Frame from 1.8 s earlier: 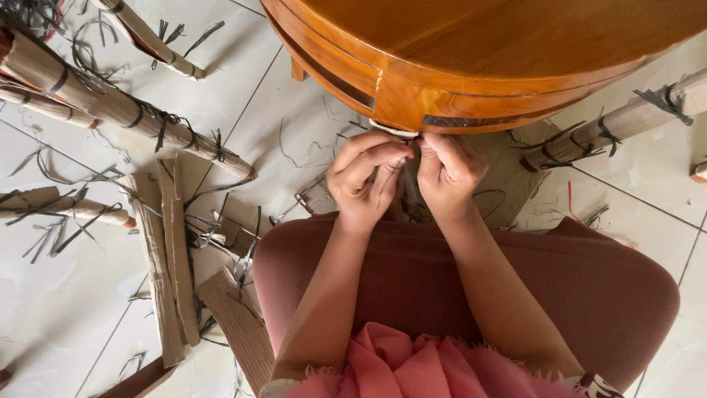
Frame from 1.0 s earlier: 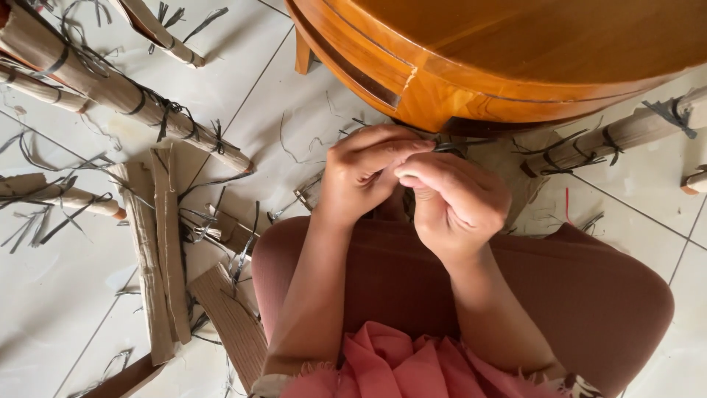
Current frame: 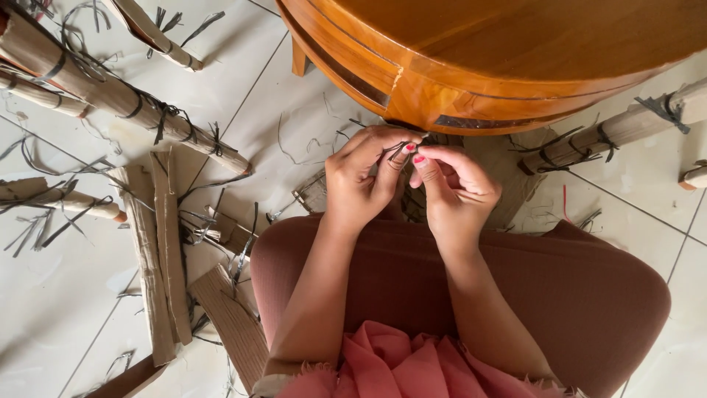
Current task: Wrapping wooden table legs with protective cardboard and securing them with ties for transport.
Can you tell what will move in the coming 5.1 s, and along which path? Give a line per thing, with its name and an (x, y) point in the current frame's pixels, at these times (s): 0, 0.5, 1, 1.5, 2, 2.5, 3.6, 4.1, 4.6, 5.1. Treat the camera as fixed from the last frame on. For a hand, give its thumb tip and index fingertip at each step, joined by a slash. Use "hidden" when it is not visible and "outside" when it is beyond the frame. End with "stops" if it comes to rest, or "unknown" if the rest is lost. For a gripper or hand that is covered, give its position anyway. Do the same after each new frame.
black plastic tie: (404, 151) (400, 146) (414, 161) (418, 149) (410, 147) (411, 138) stops
left hand: (413, 141)/(420, 142) (399, 141)/(408, 139) (393, 169)/(399, 126) (411, 156)/(381, 116) (404, 152)/(371, 156) (315, 134)/(290, 143) outside (302, 397)/(284, 397) outside/(277, 393) (279, 393)/(271, 387)
right hand: (422, 156)/(421, 151) (413, 155)/(417, 148) (415, 152)/(412, 145) (420, 149)/(412, 148) (407, 160)/(410, 147) (463, 170)/(459, 158) (442, 240)/(444, 234) (389, 253)/(395, 246) (267, 276)/(285, 270) (195, 254)/(185, 193)

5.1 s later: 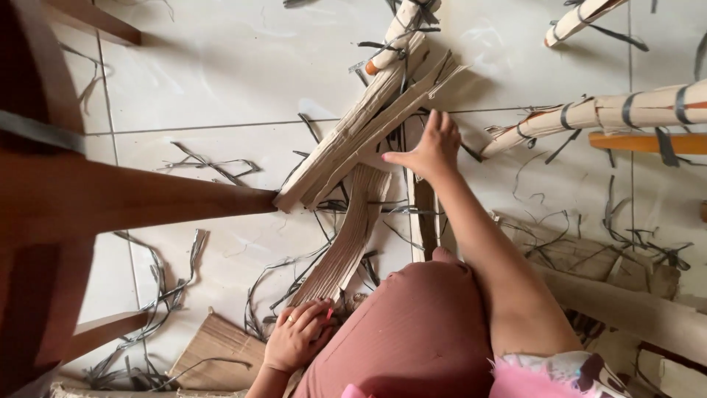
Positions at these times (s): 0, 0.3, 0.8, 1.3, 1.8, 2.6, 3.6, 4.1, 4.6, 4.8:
bunch of black plastic ties: (402, 133) (403, 137) (425, 155) (390, 200) (419, 189) (665, 345) outside stops
black plastic tie: hidden hidden hidden hidden hidden hidden hidden (609, 328) (632, 294) (640, 282)
left hand: (330, 324)/(330, 313) (330, 322)/(331, 313) (329, 325)/(331, 314) (328, 327)/(331, 315) (328, 328)/(330, 318) (357, 285)/(352, 264) (637, 261)/(631, 222) (599, 258)/(615, 235) (688, 348)/outside (688, 347)/(701, 297)
right hand: (385, 156)/(436, 107) (404, 152)/(409, 159) (444, 180)/(441, 183) (411, 204)/(406, 202) (434, 191)/(422, 184) (600, 308)/(583, 337) (555, 337)/(564, 315) (604, 335)/(605, 328) outside outside

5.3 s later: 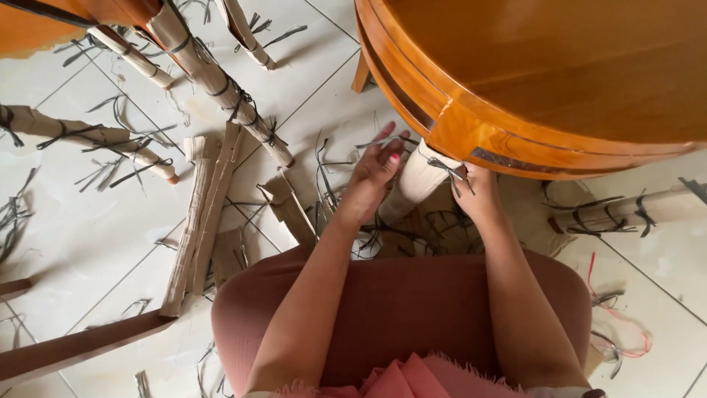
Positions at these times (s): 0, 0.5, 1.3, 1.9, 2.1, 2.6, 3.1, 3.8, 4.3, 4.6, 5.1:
black plastic tie: (400, 139) (386, 164) (441, 187) (414, 199) (430, 193) (415, 181) (421, 198) (419, 186) (424, 178) (424, 176) (437, 190)
left hand: (397, 154)/(391, 122) (391, 172)/(393, 179) (431, 191)/(433, 187) (427, 195)/(431, 195) (425, 192)/(432, 193) (414, 179)/(415, 165) (407, 182)/(418, 196) (400, 192)/(404, 206) (418, 202)/(422, 209) (424, 204)/(425, 209) (431, 196)/(432, 195)
right hand: (461, 175)/(453, 165) (460, 181)/(458, 189) (433, 208)/(424, 212) (427, 201)/(419, 193) (448, 192)/(445, 188) (434, 192)/(421, 196) (437, 192)/(431, 194) (455, 181)/(451, 186) (455, 176)/(451, 181) (452, 180)/(450, 186) (444, 194)/(446, 195)

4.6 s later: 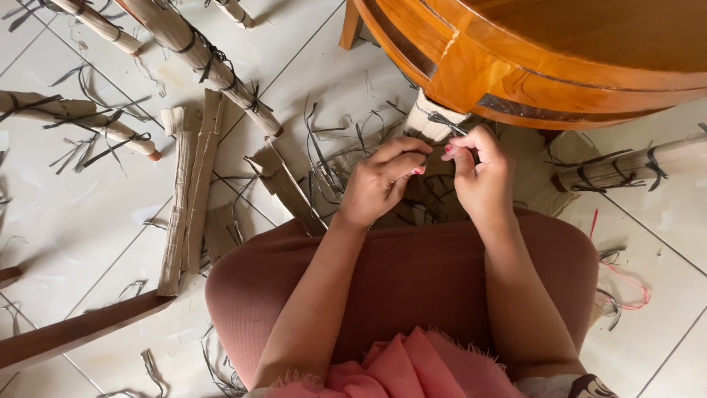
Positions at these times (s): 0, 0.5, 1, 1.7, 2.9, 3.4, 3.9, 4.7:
black plastic tie: (422, 136) (436, 151) (436, 153) (424, 156) (430, 154) (429, 156) (428, 151) (433, 151)
left hand: (423, 166)/(424, 172) (431, 157)/(432, 156) (429, 155)/(434, 154) (425, 149)/(431, 148) (406, 177)/(412, 138) (428, 158)/(417, 143) (426, 156)/(412, 147) (405, 150)/(397, 156)
right hand: (452, 140)/(451, 146) (444, 155)/(446, 157) (455, 164)/(440, 161) (435, 157)/(434, 154) (431, 155)/(428, 159) (436, 155)/(430, 164) (434, 152)/(428, 155) (466, 145)/(457, 148)

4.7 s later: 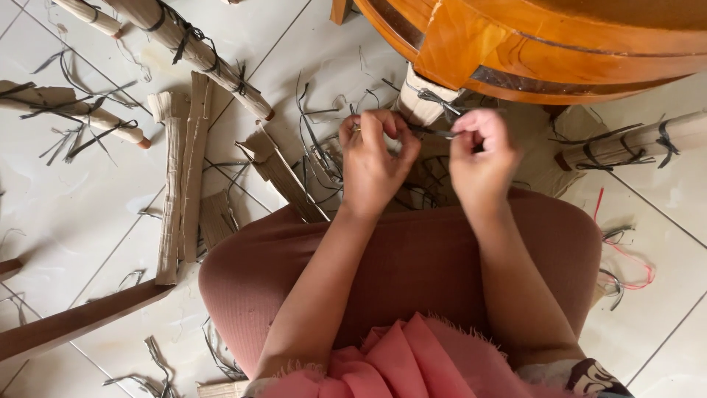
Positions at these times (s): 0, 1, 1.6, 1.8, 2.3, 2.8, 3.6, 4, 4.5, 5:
bunch of black plastic ties: (318, 146) (318, 146) (318, 146) (318, 146) (324, 121) (317, 152) stops
black plastic tie: (429, 133) (413, 127) stops
black plastic tie: hidden (343, 177) (346, 182) (372, 176) (427, 173) (484, 123) (443, 120) (436, 136) (408, 166) (382, 168)
left hand: (398, 132)/(389, 139) (387, 279)/(390, 232) (382, 225)/(364, 220) (352, 167)/(356, 176) (320, 123)/(326, 122) (351, 164)/(332, 146) (378, 127)/(385, 90) (360, 141)/(360, 141) (405, 162)/(411, 161) (399, 157)/(408, 158)
right hand: (464, 125)/(454, 128) (358, 183)/(346, 167) (376, 178)/(376, 172) (390, 189)/(386, 185) (428, 185)/(429, 178) (488, 139)/(489, 135) (439, 116)/(445, 126) (444, 145)/(441, 138) (409, 179)/(407, 173) (408, 160)/(403, 157)

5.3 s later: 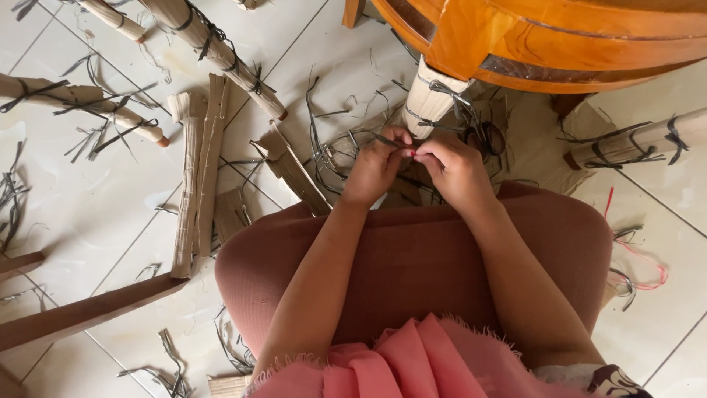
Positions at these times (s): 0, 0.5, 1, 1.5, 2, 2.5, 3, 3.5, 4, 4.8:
black plastic tie: (395, 145) (405, 151) (408, 159) (403, 137) (417, 141) (428, 154) (425, 158) (423, 148) (419, 149) (418, 150)
left hand: (417, 150)/(414, 140) (409, 139)/(399, 122) (392, 153)/(399, 154) (355, 141)/(363, 146) (415, 147)/(409, 155) (427, 147)/(423, 141) (424, 149)/(420, 147) (425, 152)/(421, 150) (423, 152)/(421, 149) (410, 152)/(412, 149)
right hand: (417, 153)/(417, 154) (413, 159)/(413, 158) (418, 169)/(413, 162) (439, 139)/(439, 139) (439, 134)/(440, 133) (440, 159)/(438, 153) (439, 157)/(433, 162) (431, 149)/(430, 142) (423, 150)/(427, 147) (427, 150)/(425, 145)

